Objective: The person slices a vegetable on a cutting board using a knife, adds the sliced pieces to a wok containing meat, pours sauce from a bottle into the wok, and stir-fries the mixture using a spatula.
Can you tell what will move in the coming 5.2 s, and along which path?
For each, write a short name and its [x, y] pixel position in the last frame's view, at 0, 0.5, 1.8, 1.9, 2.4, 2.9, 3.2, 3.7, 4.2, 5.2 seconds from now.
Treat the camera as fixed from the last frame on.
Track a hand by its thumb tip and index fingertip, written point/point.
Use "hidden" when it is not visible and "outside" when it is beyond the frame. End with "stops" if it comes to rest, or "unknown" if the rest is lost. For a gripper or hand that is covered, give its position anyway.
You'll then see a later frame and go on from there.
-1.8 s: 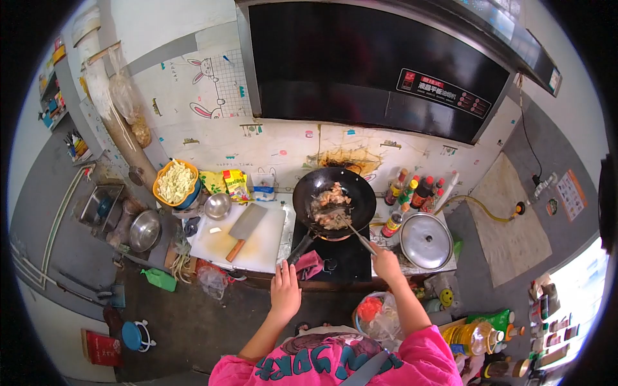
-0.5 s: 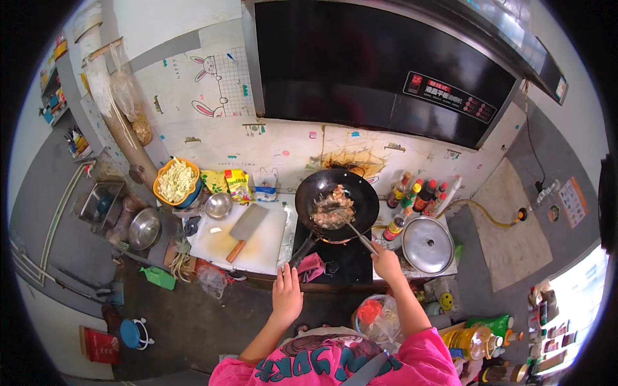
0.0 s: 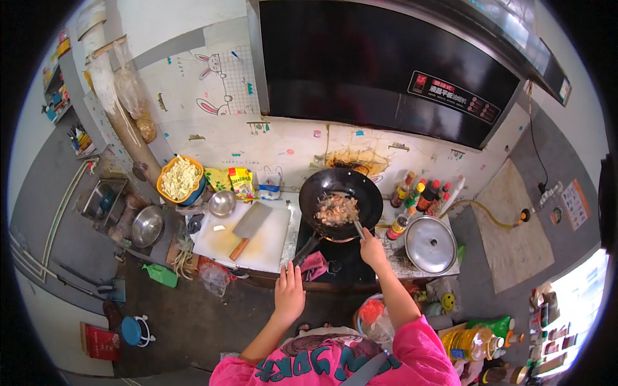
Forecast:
metal spatula: [355, 221] [375, 231] [352, 232] [356, 227] [354, 228] [356, 232] [369, 235] [357, 221] [366, 228] [374, 228]
right hand: [361, 240]/[364, 227] [398, 260]/[396, 245] [374, 259]/[373, 248] [372, 254]/[373, 244] [370, 257]/[371, 241] [379, 264]/[378, 247] [388, 265]/[388, 248] [369, 247]/[371, 232] [382, 257]/[383, 241] [395, 256]/[394, 240]

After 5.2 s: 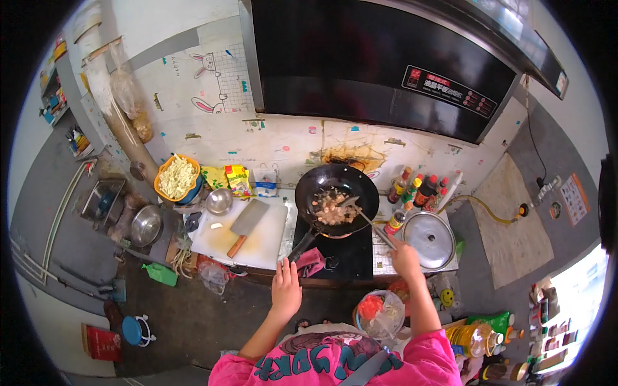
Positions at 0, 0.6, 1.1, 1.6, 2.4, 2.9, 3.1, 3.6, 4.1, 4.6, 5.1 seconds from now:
metal spatula: [370, 223] [371, 222] [360, 227] [352, 221] [353, 216] [352, 198] [344, 210] [348, 227] [353, 222] [353, 216] [348, 221]
right hand: [391, 251]/[390, 235] [394, 246]/[393, 234] [383, 253]/[383, 241] [373, 247]/[373, 233] [371, 242]/[370, 228] [363, 224]/[365, 212] [357, 233]/[357, 219] [371, 255]/[368, 238] [373, 251]/[373, 238] [363, 241]/[366, 231] [362, 256]/[364, 239]

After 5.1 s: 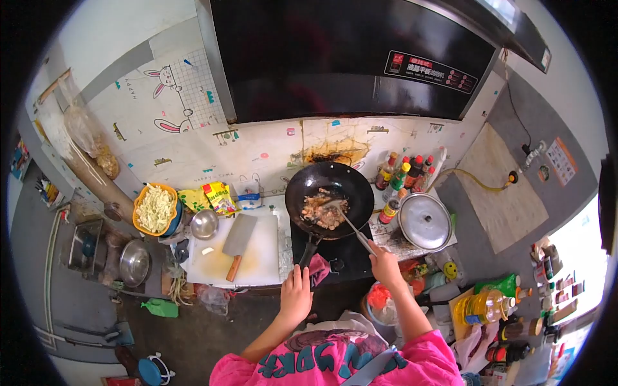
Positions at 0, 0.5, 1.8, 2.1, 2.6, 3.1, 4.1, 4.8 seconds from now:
metal spatula: [350, 223] [365, 223] [348, 229] [348, 229] [348, 229] [348, 229] [352, 220] [354, 220]
soy sauce bottle with yellow and red label: [390, 209] [390, 209] [393, 208] [395, 213] [413, 244] [402, 255] [320, 277] [318, 281]
right hand: [372, 257]/[371, 240] [392, 256]/[390, 240] [394, 201]/[399, 187] [401, 210]/[405, 201] [433, 230]/[435, 217] [429, 228]/[427, 223] [369, 249]/[368, 230] [383, 248]/[379, 233]

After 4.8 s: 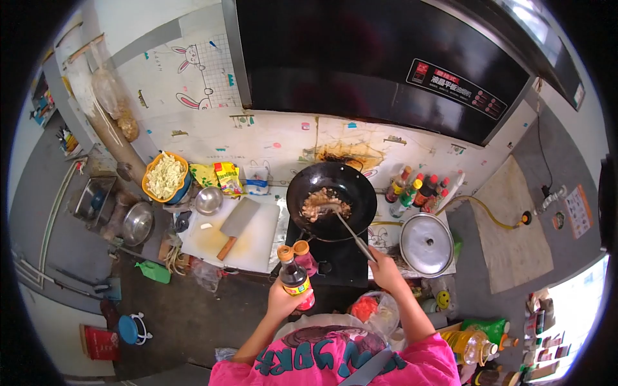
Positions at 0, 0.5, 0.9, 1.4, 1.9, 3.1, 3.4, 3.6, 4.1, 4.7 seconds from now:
metal spatula: [348, 227] [350, 225] [350, 228] [353, 224] [360, 226] [347, 227] [359, 243] stops
soy sauce bottle with yellow and red label: [298, 279] [296, 281] [301, 278] [308, 272] [310, 267] [364, 211] [348, 210] [350, 219] [371, 208] [353, 248]
right hand: [369, 262]/[370, 245] [374, 260]/[373, 242] [371, 265]/[371, 249] [366, 253]/[368, 237] [375, 263]/[377, 246] [365, 232]/[378, 210] [351, 231]/[363, 204] [359, 243]/[368, 212] [361, 235]/[379, 209] [335, 278]/[352, 250]

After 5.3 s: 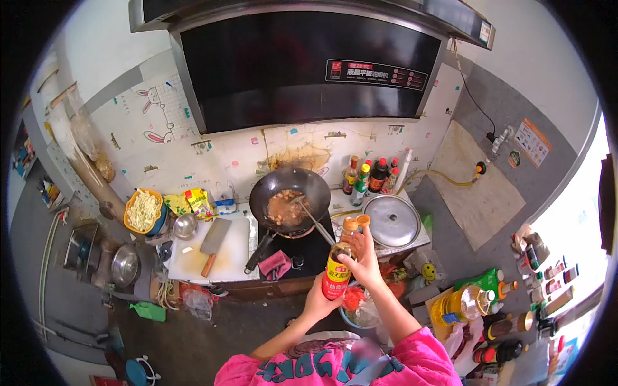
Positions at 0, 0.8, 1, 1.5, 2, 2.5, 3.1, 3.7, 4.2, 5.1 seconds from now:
soy sauce bottle with yellow and red label: [339, 266] [341, 291] [332, 295] [326, 305] [331, 307] [320, 309] [331, 294] [368, 244] [364, 230] [362, 233]
left hand: [344, 295]/[330, 270] [350, 311]/[328, 294] [343, 317]/[321, 297] [337, 328]/[319, 304] [342, 327]/[326, 306] [334, 322]/[313, 298] [338, 307]/[328, 281] [380, 258]/[363, 238] [377, 238]/[365, 222] [325, 254]/[304, 242]
right hand: [340, 257]/[367, 222] [349, 279]/[360, 245] [339, 279]/[346, 251] [328, 285]/[331, 266] [330, 288]/[331, 268] [321, 308]/[328, 279] [334, 295]/[337, 280] [367, 235]/[372, 224] [362, 225]/[365, 215] [328, 248]/[330, 229]

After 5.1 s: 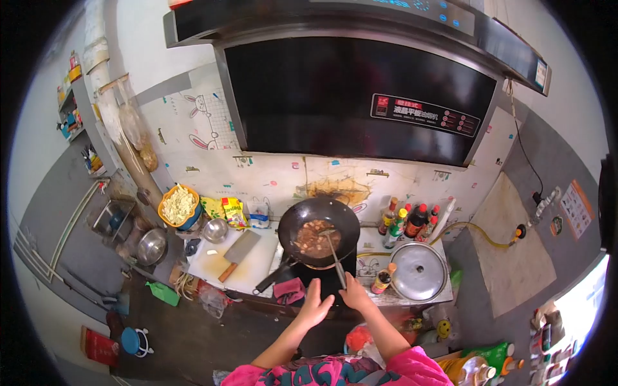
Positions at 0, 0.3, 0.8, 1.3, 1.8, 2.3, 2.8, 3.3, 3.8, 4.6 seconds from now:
metal spatula: [335, 257] [326, 256] [333, 267] [313, 255] [313, 246] [341, 259] [332, 263] [327, 241] [321, 259] [324, 259]
left hand: [333, 297]/[316, 279] [271, 292]/[258, 273] [268, 289]/[263, 274] stops
right hand: [340, 290]/[348, 271] [327, 287]/[334, 274] [350, 303]/[352, 286] [323, 283]/[328, 273] [316, 270]/[322, 259] [358, 295]/[360, 279] [348, 292]/[350, 279] [327, 263]/[333, 252] [339, 290]/[339, 276] [334, 287]/[337, 274]

